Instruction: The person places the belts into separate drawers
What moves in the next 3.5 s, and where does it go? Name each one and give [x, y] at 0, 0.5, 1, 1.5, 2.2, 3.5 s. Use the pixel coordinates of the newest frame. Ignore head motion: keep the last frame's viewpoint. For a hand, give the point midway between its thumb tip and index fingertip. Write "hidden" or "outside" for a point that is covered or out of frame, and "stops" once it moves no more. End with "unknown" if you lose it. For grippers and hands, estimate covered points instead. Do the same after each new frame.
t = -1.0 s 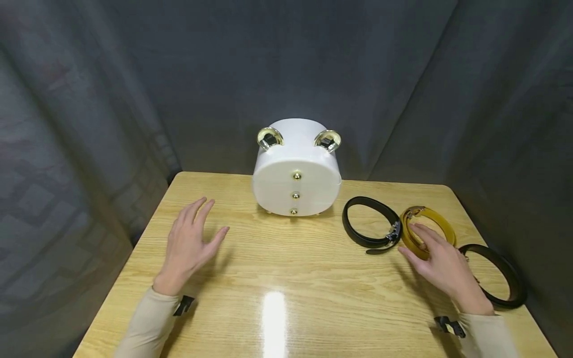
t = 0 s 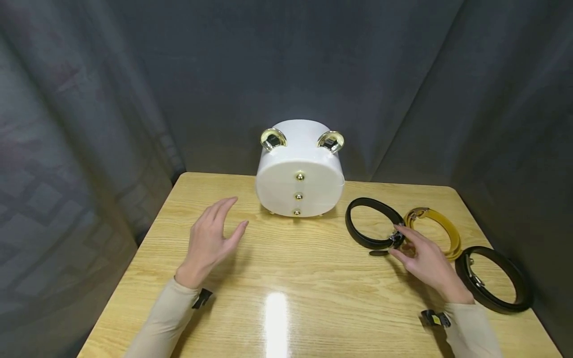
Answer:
left hand: [242, 212] [255, 211] [264, 209] [273, 206] [279, 201] [301, 184]
right hand: [399, 240] [394, 242] [391, 244] [390, 245] [389, 248] [388, 250]

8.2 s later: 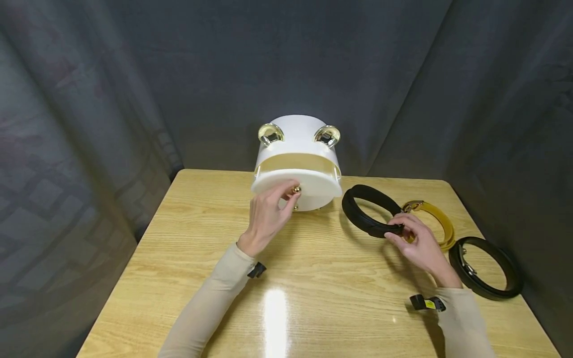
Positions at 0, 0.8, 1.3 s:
black belt with silver buckle: [373, 211] [380, 203] [384, 198]
right hand: [393, 233] [403, 226] [409, 222]

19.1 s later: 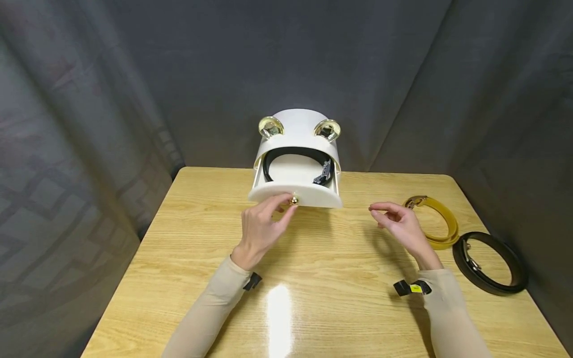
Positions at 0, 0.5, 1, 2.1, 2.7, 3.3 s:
left hand: [296, 203] [296, 201] [294, 198] [295, 193] [296, 189] [296, 187]
right hand: [378, 211] [395, 213] [406, 214] [428, 217] [427, 229] [422, 232]

